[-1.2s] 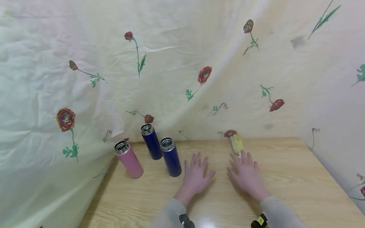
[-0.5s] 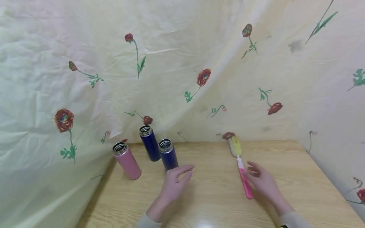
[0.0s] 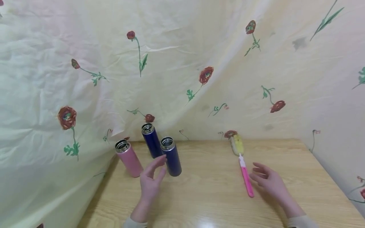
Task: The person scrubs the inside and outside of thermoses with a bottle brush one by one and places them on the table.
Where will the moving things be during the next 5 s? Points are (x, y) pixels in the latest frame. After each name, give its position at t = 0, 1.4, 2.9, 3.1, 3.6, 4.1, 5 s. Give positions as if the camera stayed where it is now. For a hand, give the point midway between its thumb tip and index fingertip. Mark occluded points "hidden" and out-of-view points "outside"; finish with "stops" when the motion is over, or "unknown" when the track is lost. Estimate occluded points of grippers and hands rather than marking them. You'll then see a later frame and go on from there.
bottle brush with pink handle and yellow sponge head: (243, 165) (243, 165) (240, 166) (240, 166) (243, 166) (247, 158) (253, 138)
left hand: (171, 162) (173, 156) (173, 156) (173, 156) (173, 156) (174, 156) (178, 157)
right hand: (257, 168) (253, 171) (251, 183) (252, 183) (258, 178) (269, 166) (291, 135)

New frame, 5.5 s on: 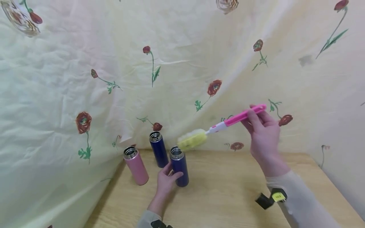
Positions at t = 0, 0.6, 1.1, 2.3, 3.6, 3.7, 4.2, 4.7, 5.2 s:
bottle brush with pink handle and yellow sponge head: (222, 125) (195, 124) (190, 126) (175, 139) (176, 140) (176, 141) (179, 151) (179, 151) (192, 157)
right hand: (256, 108) (216, 100) (205, 101) (177, 121) (179, 122) (179, 123) (182, 142) (182, 142) (202, 149)

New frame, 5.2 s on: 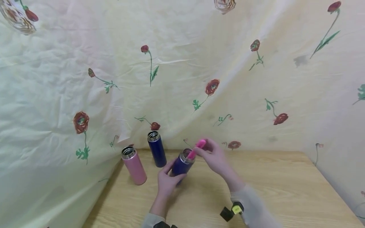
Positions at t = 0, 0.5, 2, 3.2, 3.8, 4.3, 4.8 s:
dark blue thermos: (182, 166) (190, 167) (193, 170) (192, 176) (194, 176) (193, 169) (195, 170)
bottle brush with pink handle and yellow sponge head: (191, 156) (204, 162) (217, 163) (224, 175) (206, 173) (205, 166) (208, 166)
left hand: (188, 166) (196, 169) (198, 172) (196, 176) (199, 176) (198, 171) (200, 172)
right hand: (200, 148) (220, 156) (241, 157) (256, 178) (220, 172) (222, 164) (223, 163)

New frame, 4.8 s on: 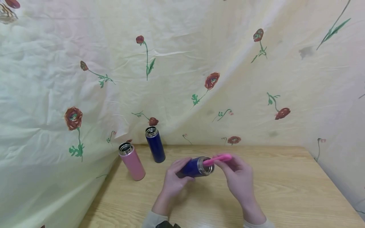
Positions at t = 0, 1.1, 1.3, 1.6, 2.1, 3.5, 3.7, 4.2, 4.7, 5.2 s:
dark blue thermos: (194, 167) (187, 165) (186, 163) (187, 163) (194, 168) (196, 169) (195, 169) (193, 168) (192, 168) (189, 167)
bottle brush with pink handle and yellow sponge head: (207, 163) (225, 162) (224, 161) (219, 161) (207, 165) (210, 165) (211, 164) (217, 163) (223, 162) (227, 162)
left hand: (199, 168) (192, 165) (192, 165) (192, 166) (199, 169) (201, 170) (200, 170) (198, 170) (197, 168) (194, 168)
right hand: (222, 160) (256, 158) (254, 158) (245, 158) (223, 162) (229, 159) (231, 159) (241, 156) (251, 156) (260, 157)

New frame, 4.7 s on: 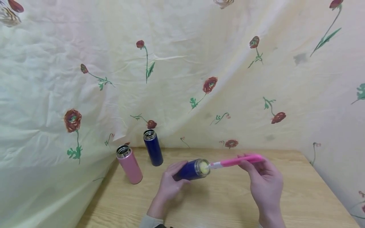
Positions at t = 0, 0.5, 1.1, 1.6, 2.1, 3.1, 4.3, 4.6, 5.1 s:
dark blue thermos: (190, 170) (187, 170) (184, 170) (180, 166) (183, 164) (190, 170) (188, 168) (188, 167) (185, 165)
bottle brush with pink handle and yellow sponge head: (221, 165) (225, 164) (228, 165) (256, 164) (261, 152) (249, 158) stops
left hand: (194, 171) (192, 171) (189, 171) (183, 167) (186, 165) (195, 170) (193, 169) (193, 168) (190, 166)
right hand: (248, 159) (257, 159) (262, 160) (295, 156) (306, 153) (287, 151) (286, 154) stops

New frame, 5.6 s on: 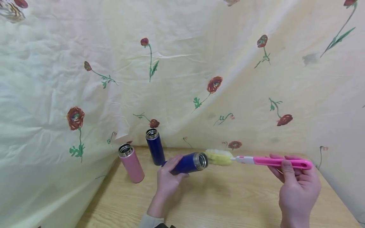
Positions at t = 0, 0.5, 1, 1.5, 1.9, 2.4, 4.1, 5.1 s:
dark blue thermos: (186, 164) (186, 163) (187, 164) (187, 164) (186, 164) (184, 163) (202, 172) (201, 171)
bottle brush with pink handle and yellow sponge head: (253, 160) (252, 163) (250, 166) (250, 168) (248, 168) (248, 166) hidden (246, 154)
left hand: (191, 165) (191, 165) (192, 165) (192, 166) (191, 165) (190, 164) (204, 160) (205, 160)
right hand: (290, 157) (286, 158) (283, 159) (283, 160) stops

